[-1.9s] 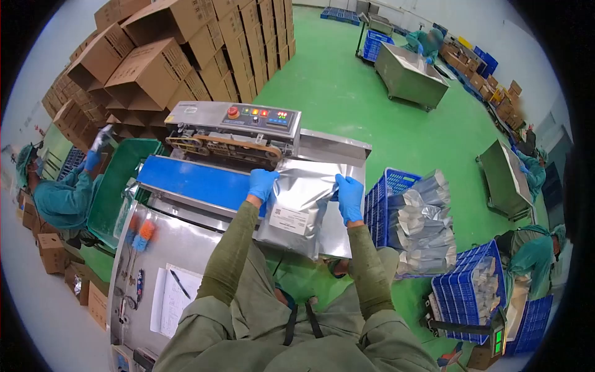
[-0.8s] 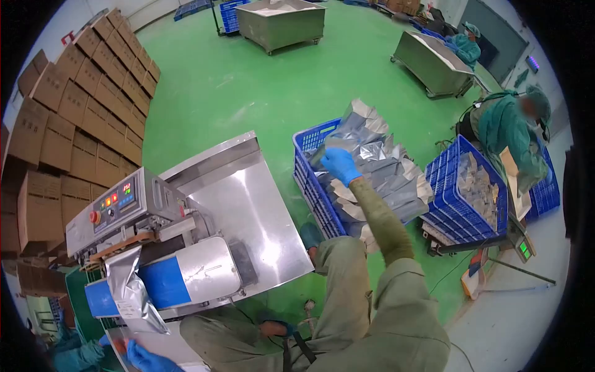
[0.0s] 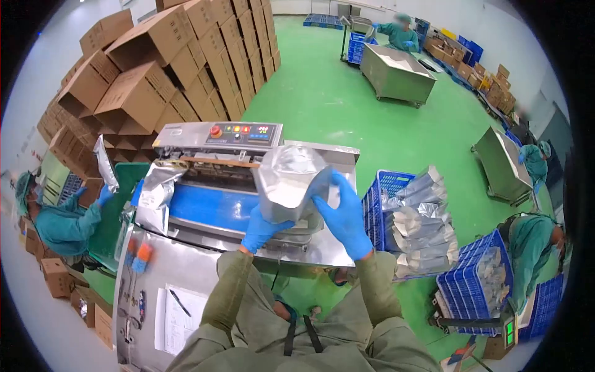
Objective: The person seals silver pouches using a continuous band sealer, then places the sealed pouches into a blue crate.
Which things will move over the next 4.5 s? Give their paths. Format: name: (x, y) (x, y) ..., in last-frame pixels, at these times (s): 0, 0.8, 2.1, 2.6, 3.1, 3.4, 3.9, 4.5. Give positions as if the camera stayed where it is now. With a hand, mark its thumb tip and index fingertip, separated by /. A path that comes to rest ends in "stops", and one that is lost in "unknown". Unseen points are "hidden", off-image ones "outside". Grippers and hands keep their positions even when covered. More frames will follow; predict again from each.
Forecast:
silver foil pouch: (291, 184) (298, 214) (185, 209) (185, 209) (185, 209) (185, 209) (185, 209) hidden
silver foil pouch: hidden hidden (405, 216) (404, 180) (282, 196) (284, 204) (288, 219) (287, 219)
left hand: (293, 222)/(279, 198) (268, 184)/(267, 190) (176, 225)/(173, 222) (330, 219)/(320, 196) (282, 211)/(277, 191) (264, 212)/(265, 197) (245, 206)/(250, 197) (264, 188)/(262, 193)
right hand: (324, 193)/(332, 177) (330, 191)/(329, 202) (393, 212)/(397, 216) (396, 166)/(400, 168) (322, 184)/(328, 180) (310, 199)/(311, 191) (338, 211)/(338, 203) (320, 186)/(316, 193)

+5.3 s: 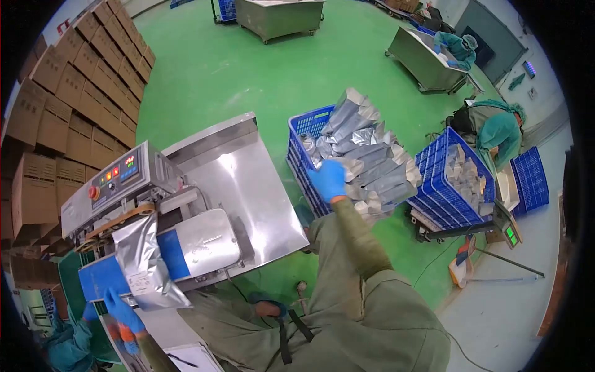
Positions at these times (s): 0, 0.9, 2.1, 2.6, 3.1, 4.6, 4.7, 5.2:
silver foil pouch: (344, 170) (93, 357) (150, 312) (167, 278) (152, 259) (64, 339) (64, 339) hidden
silver foil pouch: hidden hidden hidden hidden hidden (120, 314) (122, 301) (142, 345)
left hand: (110, 286)/(110, 284) (202, 254)/(177, 229) (145, 234)/(152, 239) (153, 222)/(156, 228) (116, 241)/(122, 241) (194, 264)/(174, 243) (192, 266)/(176, 245) (139, 272)/(134, 257)
right hand: (301, 170)/(312, 172) (140, 323)/(127, 302) (206, 206)/(215, 218) (196, 196)/(203, 209) (178, 206)/(180, 209) (177, 256)/(164, 231) (182, 248)/(179, 232) (223, 228)/(223, 224)

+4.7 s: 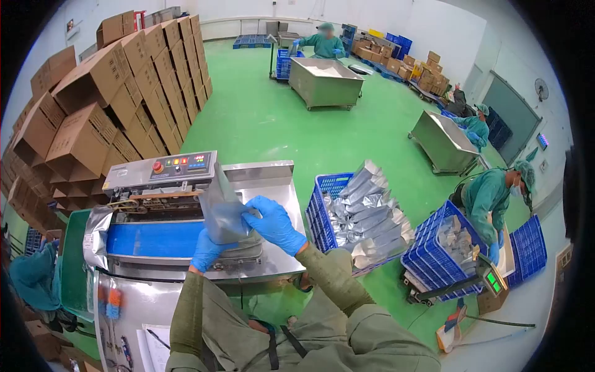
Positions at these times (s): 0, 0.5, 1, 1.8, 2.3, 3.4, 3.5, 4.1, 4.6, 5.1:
silver foil pouch: (223, 209) (232, 231) (225, 239) (206, 235) (166, 246) (166, 246) (166, 246) hidden hidden hidden
silver foil pouch: hidden hidden hidden hidden (359, 259) (359, 259) (359, 259) (365, 283) (370, 248) (242, 198)
blue plastic crate of pouches: (355, 221) (355, 221) (355, 221) (355, 221) (355, 221) (359, 234) (359, 239) (359, 245) stops
left hand: (233, 243)/(225, 225) (197, 227)/(201, 215) (210, 208)/(212, 214) (182, 211)/(181, 219) (143, 266)/(139, 263) (225, 289)/(223, 289) (231, 285)/(229, 284) (257, 280)/(257, 277) (279, 274)/(275, 267) (247, 239)/(234, 220)
right hand: (248, 215)/(250, 204) (274, 215)/(277, 211) (265, 197)/(265, 208) (229, 199)/(227, 206) (365, 253)/(363, 255) (366, 270)/(363, 270) (365, 277)/(363, 277) (365, 294)/(371, 291) (377, 237)/(380, 239) (222, 211)/(218, 199)

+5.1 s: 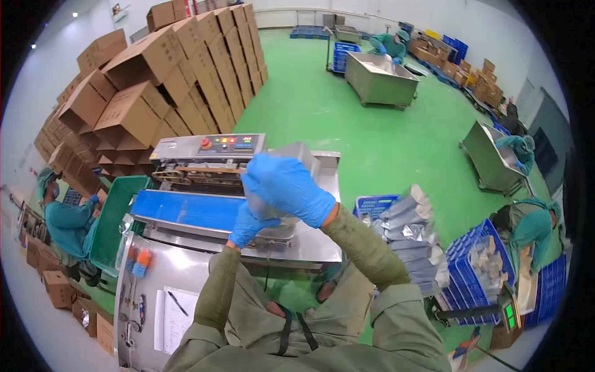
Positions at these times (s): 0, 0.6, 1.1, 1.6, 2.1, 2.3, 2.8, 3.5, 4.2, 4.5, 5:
silver foil pouch: (284, 181) (280, 201) (284, 213) (267, 219) (196, 216) (177, 210) (177, 210) (177, 210) (177, 210) hidden hidden
silver foil pouch: hidden hidden hidden hidden (395, 282) (393, 288) (411, 251) (266, 187) (276, 200) (281, 214) (260, 218)
left hand: (279, 219)/(271, 199) (234, 203)/(234, 194) (250, 188)/(249, 192) (238, 187)/(237, 192) (186, 214)/(185, 211) (182, 253)/(177, 250) (275, 262)/(266, 245) (265, 225)/(262, 208) (240, 190)/(240, 185) (251, 189)/(250, 194) (235, 187)/(232, 191)
right hand: (256, 186)/(254, 175) (303, 195)/(305, 189) (300, 184)/(299, 192) (286, 183)/(286, 191) (346, 235)/(344, 237) (385, 298)/(393, 298) (401, 255)/(407, 260) (290, 192)/(295, 172) (307, 190)/(306, 186) (303, 184)/(302, 193) (282, 182)/(280, 191)

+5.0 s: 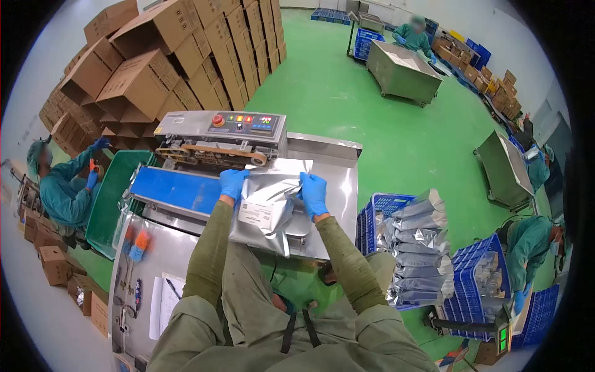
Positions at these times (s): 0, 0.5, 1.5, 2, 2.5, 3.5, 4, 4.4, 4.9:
silver foil pouch: (270, 205) (168, 194) (168, 194) (168, 194) (168, 194) hidden hidden hidden hidden
silver foil pouch: hidden (434, 197) (266, 183) (291, 196) (299, 188) (225, 200) (162, 188) stops
silver foil pouch: hidden hidden hidden hidden hidden (439, 215) (438, 207) (414, 172) (304, 186)
left hand: (247, 172)/(243, 176) (174, 227)/(173, 223) (280, 209)/(272, 181) (233, 195)/(234, 182) (259, 180)/(262, 180) (215, 175)/(214, 176) (245, 243)/(240, 237) (347, 213)/(341, 186) (289, 216)/(286, 197)
right hand: (302, 173)/(298, 183) (404, 183)/(409, 182) (312, 186)/(319, 168) (334, 195)/(340, 193) (336, 188)/(331, 194) (330, 174)/(330, 182) (426, 209)/(430, 213) (374, 202)/(382, 200) (333, 193)/(337, 187)

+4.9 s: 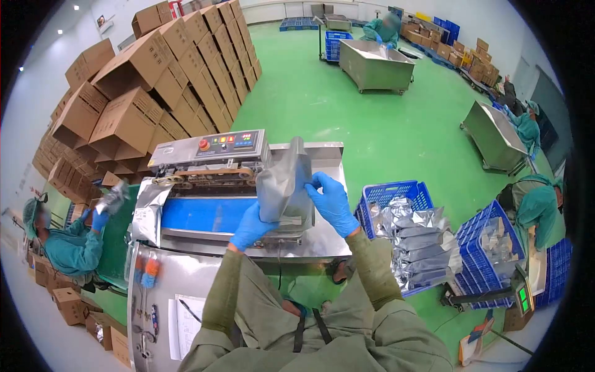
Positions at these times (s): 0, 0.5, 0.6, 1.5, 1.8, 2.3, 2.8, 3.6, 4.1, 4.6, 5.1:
silver foil pouch: (285, 188) (287, 211) (285, 200) (260, 218) (261, 220) (194, 223) (147, 216) (147, 216) (147, 216) (147, 216) hidden
silver foil pouch: hidden hidden hidden hidden hidden (433, 208) (433, 212) (291, 181) (262, 194) (260, 214) (267, 216)
left hand: (278, 217)/(273, 201) (245, 203)/(246, 197) (246, 192)/(248, 192) (236, 187)/(237, 192) (238, 191)/(237, 194) (179, 214)/(177, 212) (193, 262)/(188, 264) (288, 219)/(274, 198) (247, 204)/(244, 195) (241, 202)/(241, 195) (249, 192)/(248, 198)
right hand: (312, 188)/(315, 183) (322, 195)/(327, 190) (318, 187)/(321, 182) (284, 176)/(285, 186) (287, 179)/(287, 188) (339, 183)/(341, 186) (425, 216)/(427, 221) (281, 191)/(282, 180) (302, 189)/(312, 187) (314, 195)/(316, 189) (301, 182)/(303, 192)

